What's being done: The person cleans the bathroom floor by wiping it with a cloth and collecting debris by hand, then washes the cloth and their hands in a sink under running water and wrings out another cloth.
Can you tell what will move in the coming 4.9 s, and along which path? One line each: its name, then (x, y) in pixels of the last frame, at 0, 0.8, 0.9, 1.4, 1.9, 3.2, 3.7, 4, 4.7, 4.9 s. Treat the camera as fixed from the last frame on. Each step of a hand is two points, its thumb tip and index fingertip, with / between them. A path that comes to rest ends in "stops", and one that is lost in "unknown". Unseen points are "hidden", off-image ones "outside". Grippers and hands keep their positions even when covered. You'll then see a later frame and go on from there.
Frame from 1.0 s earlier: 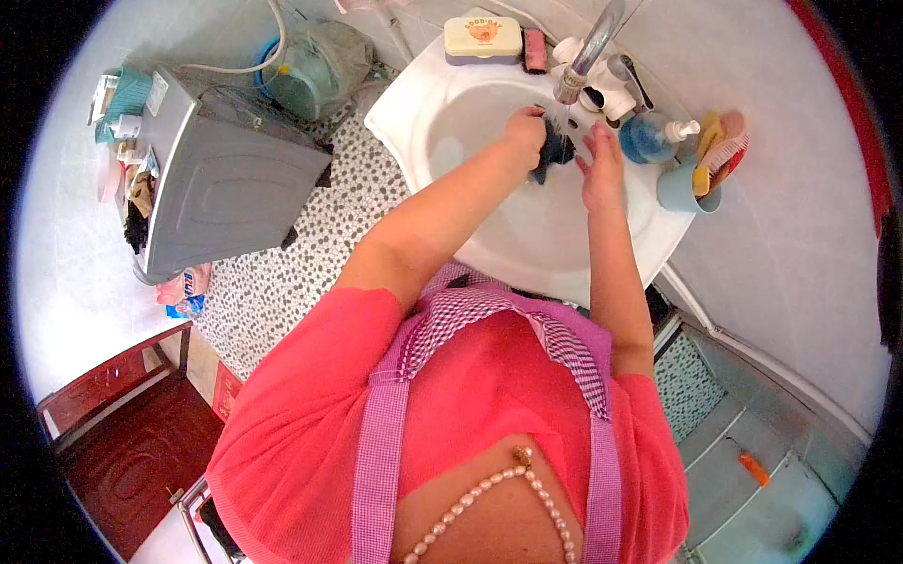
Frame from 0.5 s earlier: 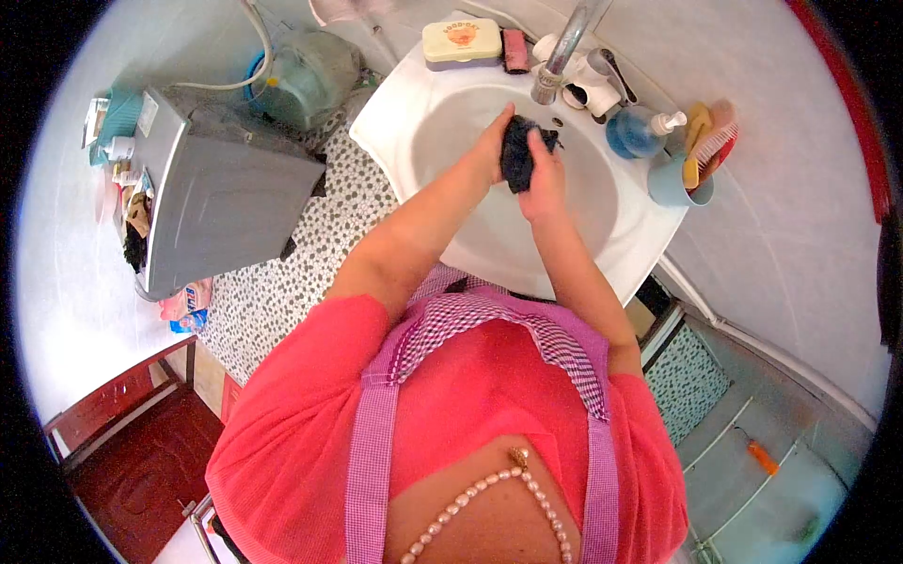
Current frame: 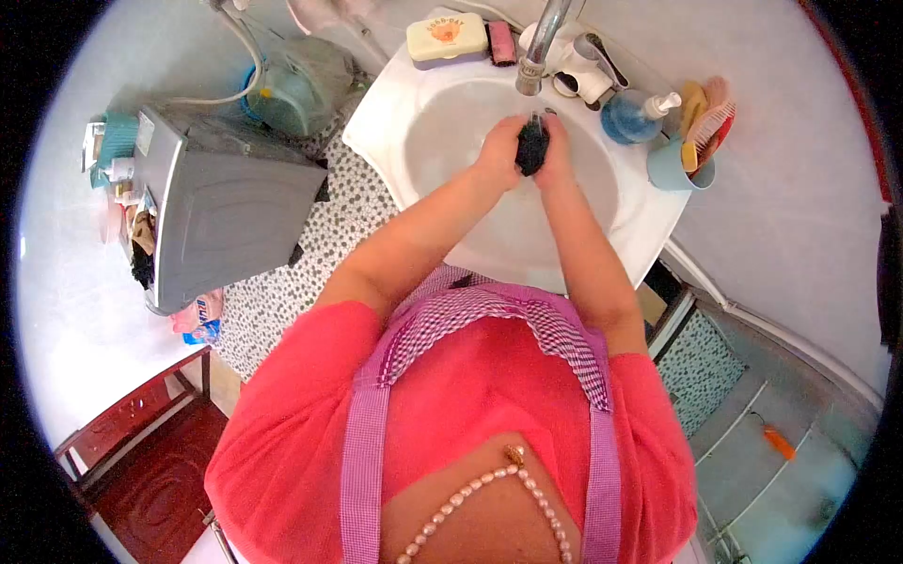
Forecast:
dark teal cloth: (532, 145) (534, 138) (530, 132) (522, 125) (531, 160) (447, 145) (448, 146) (400, 124) (388, 132) (388, 132)
left hand: (514, 113)/(526, 116) (520, 110)/(536, 114) (519, 107)/(535, 109) (510, 109)/(528, 106) (534, 185)/(540, 162) (440, 162)/(440, 124) (433, 155)/(437, 122) (386, 152)/(384, 106) (515, 103)/(526, 105) (521, 102)/(526, 108)
right hand: (543, 120)/(528, 112) (554, 118)/(541, 114) (555, 118)/(556, 111) (557, 129)/(591, 82) (536, 172)/(527, 132) (585, 82)/(568, 85) (583, 65)/(569, 70) (577, 63)/(567, 74) (555, 103)/(542, 107) (535, 92)/(526, 94)

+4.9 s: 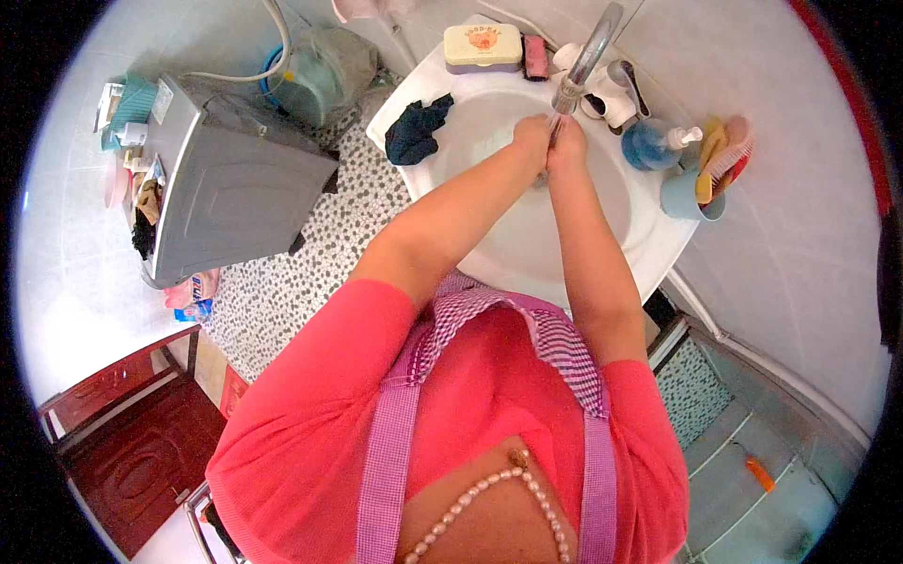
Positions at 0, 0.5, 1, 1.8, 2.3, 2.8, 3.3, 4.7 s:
bright blue cloth: hidden hidden hidden hidden hidden (143, 55) outside (172, 2)
left hand: (547, 118)/(551, 124) (545, 117)/(560, 123) (559, 172)/(553, 170) (518, 233)/(527, 207) (324, 246)/(344, 221) (233, 187)/(241, 177) (187, 98)/(192, 93) (173, 10)/(179, 4)
right hand: (563, 110)/(554, 111) (546, 127)/(543, 121) (597, 112)/(631, 90) (585, 220)/(579, 192) (322, 212)/(317, 171) (219, 172)/(216, 158) (205, 6)/outside outside

